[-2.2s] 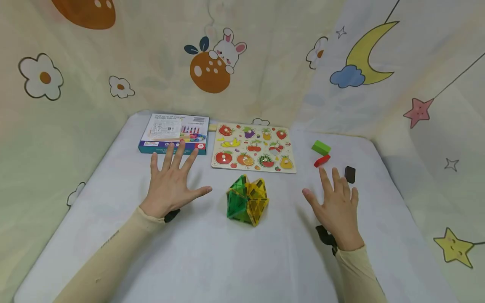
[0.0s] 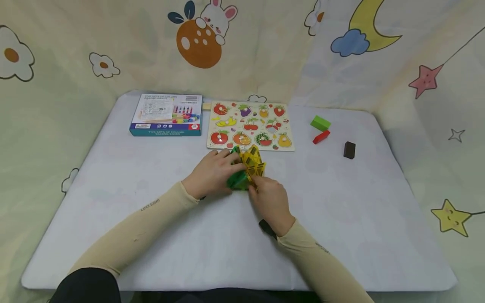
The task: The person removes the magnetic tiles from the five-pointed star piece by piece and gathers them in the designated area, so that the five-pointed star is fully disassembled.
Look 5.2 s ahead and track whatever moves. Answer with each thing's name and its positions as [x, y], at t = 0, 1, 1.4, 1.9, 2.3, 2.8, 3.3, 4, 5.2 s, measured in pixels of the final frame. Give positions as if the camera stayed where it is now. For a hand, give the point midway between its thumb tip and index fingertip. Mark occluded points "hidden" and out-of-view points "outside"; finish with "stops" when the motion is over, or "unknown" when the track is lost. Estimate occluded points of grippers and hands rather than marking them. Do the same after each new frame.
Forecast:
yellow triangular magnetic tile: [252, 178] [254, 179] [253, 179] [255, 181] [253, 181] [252, 180] [282, 194] hidden [305, 184]
right hand: [252, 185] [253, 185] [252, 185] [256, 186] [253, 185] [252, 190] [286, 198] [299, 182] [246, 179]

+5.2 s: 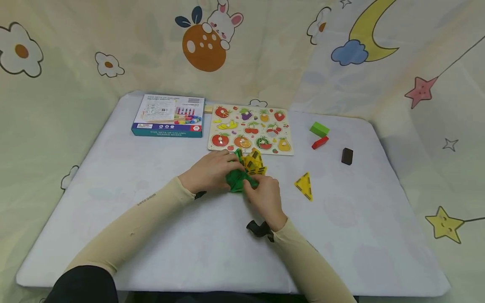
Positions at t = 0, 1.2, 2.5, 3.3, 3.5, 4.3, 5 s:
green triangular magnetic tile: [242, 179] [209, 222] stops
lime green triangular magnetic tile: hidden [244, 185] [241, 186] [240, 204] [248, 222] [249, 244] [249, 244]
left hand: [238, 181] [237, 181] [238, 182] [237, 181] [237, 180] [232, 153] [234, 163]
right hand: [247, 181] [216, 216] [245, 183] [244, 208] [250, 220] [247, 217] [235, 195]

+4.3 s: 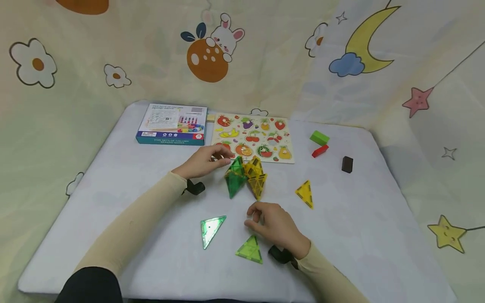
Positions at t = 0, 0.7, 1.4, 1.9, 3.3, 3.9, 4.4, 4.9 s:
left hand: [233, 159] [235, 169] [231, 174] [230, 178] [242, 183] stops
right hand: [248, 223] [236, 201] [241, 198] [250, 192] [252, 188] [250, 186] [250, 186] [258, 190]

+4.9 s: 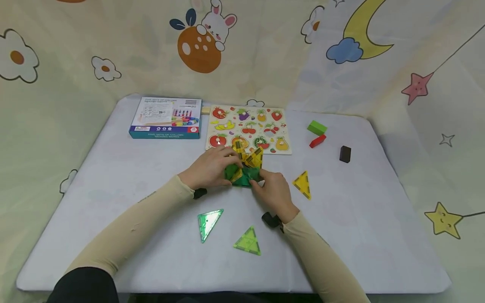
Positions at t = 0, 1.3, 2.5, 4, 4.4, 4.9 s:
green triangular magnetic tile: [253, 174] [276, 187] stops
yellow triangular magnetic tile: [237, 175] [235, 175] [236, 177] [235, 202] [231, 213] [233, 214]
right hand: [255, 183] [284, 181] [243, 182] [243, 200] [243, 212] [248, 189]

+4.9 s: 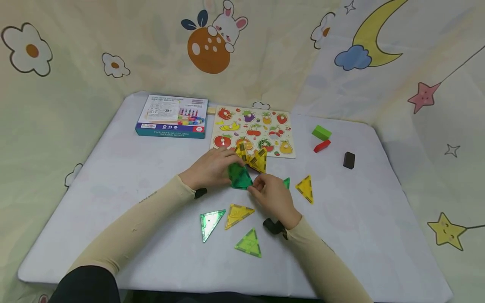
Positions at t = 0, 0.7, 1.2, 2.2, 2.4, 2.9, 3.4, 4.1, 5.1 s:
dark green triangular magnetic tile: [243, 181] [243, 180] [247, 186] [273, 227] [275, 231] stops
green triangular magnetic tile: [234, 172] [234, 172] [234, 172] [235, 172] [235, 172] [235, 172] [235, 171] [244, 175] [247, 175]
left hand: [239, 175] [238, 175] [238, 175] [238, 175] [238, 175] [238, 156] [240, 150] [233, 160] [225, 166]
right hand: [252, 191] [248, 178] [252, 183] [276, 221] [264, 203] [237, 186] [236, 187] [247, 186] [251, 183]

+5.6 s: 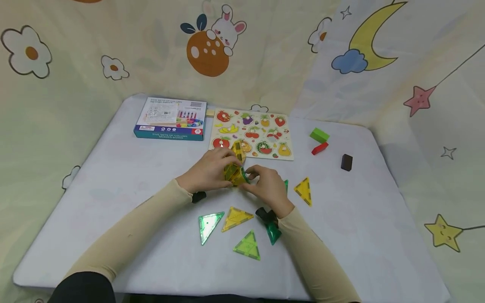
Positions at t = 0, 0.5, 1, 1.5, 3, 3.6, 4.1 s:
green triangular magnetic tile: [246, 176] [246, 175] [260, 173] stops
yellow triangular magnetic tile: hidden hidden hidden [239, 177] [236, 180] [234, 188] [251, 187]
right hand: [245, 181] [248, 180] [263, 180] [267, 176] [244, 182] [243, 187] [259, 187]

